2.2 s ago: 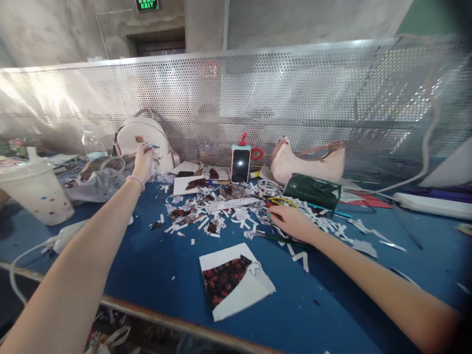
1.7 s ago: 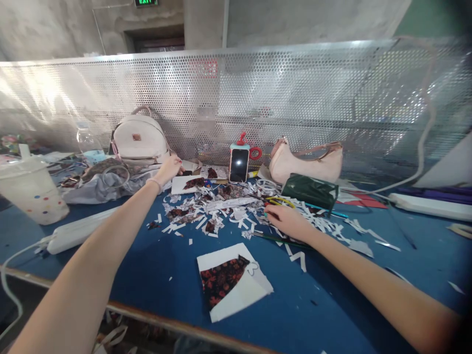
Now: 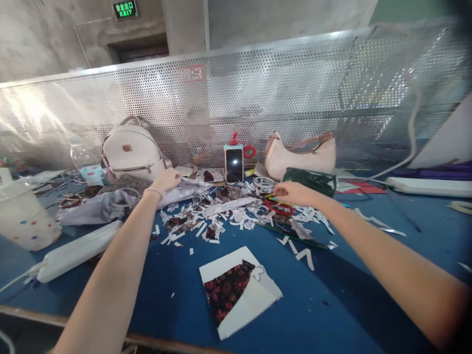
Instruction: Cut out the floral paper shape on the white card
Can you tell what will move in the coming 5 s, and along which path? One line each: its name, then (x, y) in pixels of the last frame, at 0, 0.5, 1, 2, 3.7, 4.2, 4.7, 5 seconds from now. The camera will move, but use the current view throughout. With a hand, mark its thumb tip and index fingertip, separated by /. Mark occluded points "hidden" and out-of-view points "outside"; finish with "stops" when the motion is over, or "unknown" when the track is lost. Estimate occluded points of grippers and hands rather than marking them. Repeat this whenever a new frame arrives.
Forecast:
pale lilac patterned fabric: (181, 191) (181, 185) (173, 188) (173, 193) (172, 195) stops
red and yellow handled scissors: (277, 205) (275, 203) (275, 192) (238, 197) (197, 190) (196, 192) (207, 186) (207, 184)
left hand: (184, 178)/(184, 174) (182, 171)/(186, 171) (166, 182)/(172, 181) (155, 186)/(168, 196) (172, 196)/(171, 192) (169, 195)/(169, 191) (168, 195)/(167, 192) (166, 195)/(165, 192)
right hand: (278, 199)/(276, 200) (277, 205)/(281, 203) (273, 192)/(279, 192) (235, 195)/(240, 197) (186, 191)/(191, 194) (183, 197)/(194, 193) (194, 190)/(203, 188) (197, 191)/(205, 187)

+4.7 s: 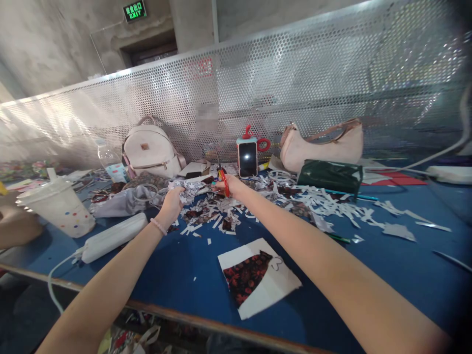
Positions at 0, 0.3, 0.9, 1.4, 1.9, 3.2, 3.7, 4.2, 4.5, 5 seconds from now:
pale lilac patterned fabric: (187, 190) (186, 190) (182, 185) (180, 184) (176, 187) hidden hidden hidden (174, 187) (170, 183)
red and yellow handled scissors: (223, 179) (223, 177) (220, 188) (221, 189) (216, 192) (215, 194) (212, 196) stops
right hand: (209, 184)/(217, 181) (211, 184)/(219, 180) (221, 186)/(224, 186) (208, 187)/(223, 197) (202, 187)/(218, 201) (201, 191)/(215, 201) (200, 195)/(216, 203) (196, 196)/(213, 205) (196, 193)/(213, 204) (198, 188)/(213, 203)

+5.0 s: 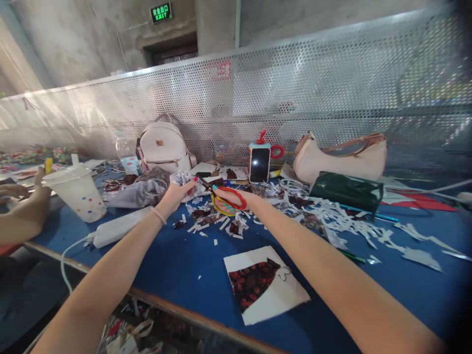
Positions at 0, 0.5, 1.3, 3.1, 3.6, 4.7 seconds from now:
left hand: (198, 179)/(194, 183) (198, 180)/(195, 180) (198, 180)/(195, 181) (187, 170)/(188, 171) (196, 178)/(193, 178) (200, 182)/(197, 180)

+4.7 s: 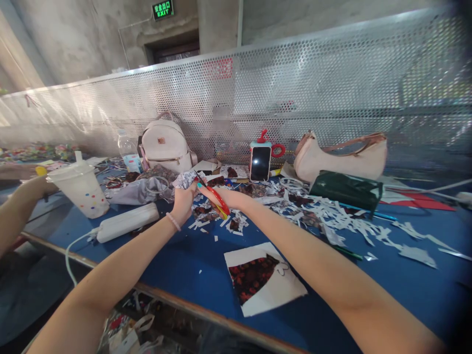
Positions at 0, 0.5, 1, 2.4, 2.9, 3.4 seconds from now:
red and yellow handled scissors: (213, 198) (218, 187) (217, 191) stops
right hand: (192, 189)/(212, 206) (205, 172)/(217, 189) (204, 176)/(219, 195) (198, 179)/(214, 200) (199, 176)/(213, 198) (201, 175)/(214, 195)

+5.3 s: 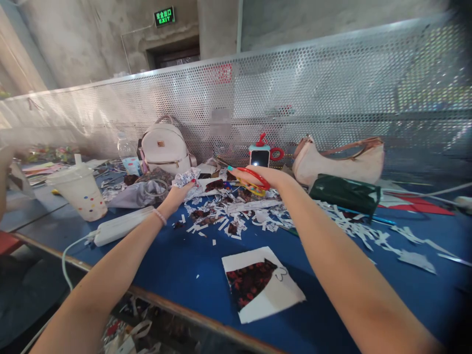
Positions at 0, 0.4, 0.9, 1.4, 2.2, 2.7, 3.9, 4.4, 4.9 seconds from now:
red and yellow handled scissors: (243, 178) (234, 193) (228, 195) (222, 195) (219, 195) (220, 194) (223, 193) stops
left hand: (195, 181)/(198, 176) (198, 183)/(199, 177) (201, 185)/(202, 183) (202, 186)/(205, 186) (206, 186)/(209, 177) (207, 186)/(209, 178) (198, 181)/(204, 183) (198, 182)/(197, 177) (200, 185)/(200, 179)
right hand: (226, 176)/(247, 186) (217, 191)/(238, 204) (210, 192)/(231, 208) (206, 187)/(225, 210) (205, 186)/(222, 205) (206, 187)/(222, 202) (208, 184)/(225, 199) (209, 182)/(225, 200) (208, 185)/(228, 202)

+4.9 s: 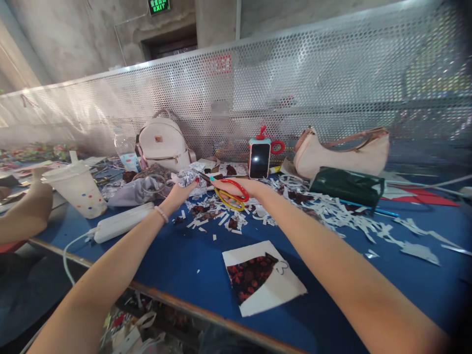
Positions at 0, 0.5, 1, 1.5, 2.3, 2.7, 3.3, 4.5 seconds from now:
left hand: (199, 180)/(199, 174) (201, 181)/(203, 175) (201, 181)/(203, 174) (201, 182)/(202, 176) (204, 183)/(205, 175) (205, 184)/(207, 177) (207, 187)/(207, 177) (203, 176)/(199, 185)

